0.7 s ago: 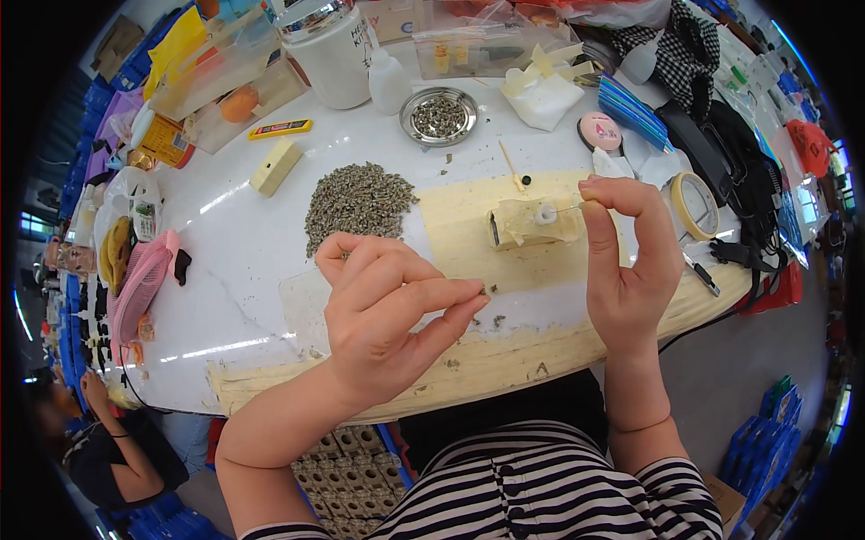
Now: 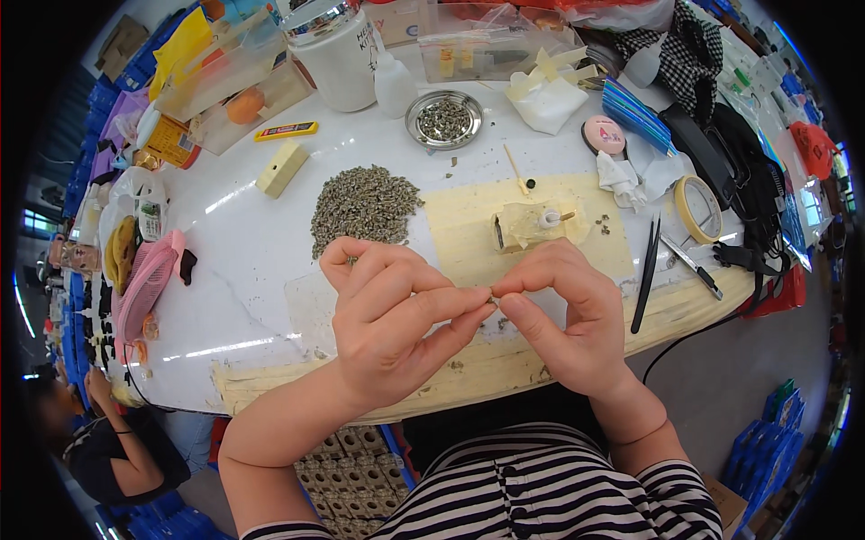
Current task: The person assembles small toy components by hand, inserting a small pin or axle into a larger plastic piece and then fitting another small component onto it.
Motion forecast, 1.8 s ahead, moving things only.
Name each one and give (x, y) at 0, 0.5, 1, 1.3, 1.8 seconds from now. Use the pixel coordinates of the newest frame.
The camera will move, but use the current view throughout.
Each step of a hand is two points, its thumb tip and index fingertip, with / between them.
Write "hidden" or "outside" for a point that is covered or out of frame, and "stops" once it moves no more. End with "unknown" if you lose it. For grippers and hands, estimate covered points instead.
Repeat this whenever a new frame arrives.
left hand: (478, 311)/(475, 299) (474, 303)/(475, 294) (476, 311)/(487, 297) (479, 320)/(497, 301) (470, 307)/(481, 296)
right hand: (501, 302)/(501, 293) (502, 316)/(500, 295) (505, 313)/(499, 296) (504, 311)/(497, 305) (502, 323)/(503, 300)

